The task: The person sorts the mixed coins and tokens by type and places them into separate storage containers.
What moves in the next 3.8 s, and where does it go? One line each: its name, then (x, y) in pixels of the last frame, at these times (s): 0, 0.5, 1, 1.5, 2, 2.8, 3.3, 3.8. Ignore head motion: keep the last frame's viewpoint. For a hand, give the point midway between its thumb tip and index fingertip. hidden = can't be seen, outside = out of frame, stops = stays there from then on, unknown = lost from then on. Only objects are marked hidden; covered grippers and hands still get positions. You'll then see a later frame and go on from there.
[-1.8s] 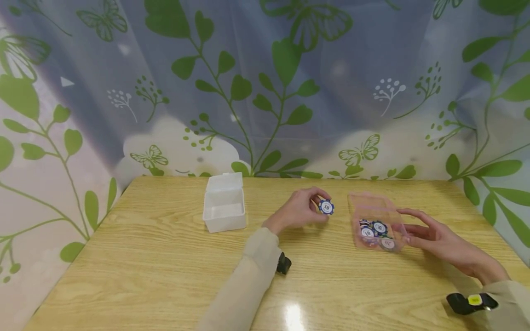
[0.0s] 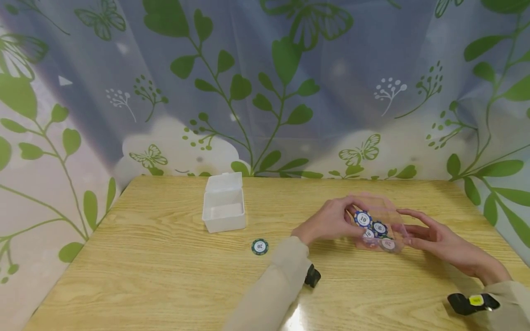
blue poker chip: (363, 219) (369, 222) (374, 231) stops
left hand: (360, 219) (366, 220) (363, 218) (351, 217) (326, 221) (300, 222) (278, 216) (268, 238)

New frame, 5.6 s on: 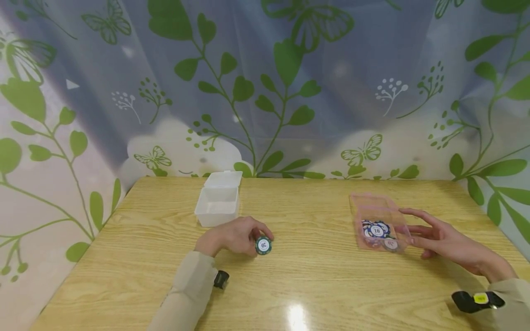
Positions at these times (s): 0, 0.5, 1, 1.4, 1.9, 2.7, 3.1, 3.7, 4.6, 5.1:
green poker chip: (263, 245) (265, 245) (277, 233) (291, 229) (304, 226) (332, 222) (343, 220) (358, 221) (371, 221) (371, 237)
left hand: (263, 243) (266, 245) (279, 234) (292, 229) (305, 227) (331, 223) (341, 222) (356, 222) (366, 221) (367, 221)

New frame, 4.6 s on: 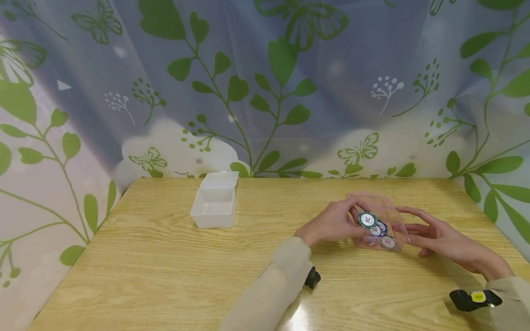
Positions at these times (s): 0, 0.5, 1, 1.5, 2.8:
green poker chip: (368, 220) (368, 236) stops
left hand: (363, 220) (364, 220) (360, 220) (339, 218) (272, 215)

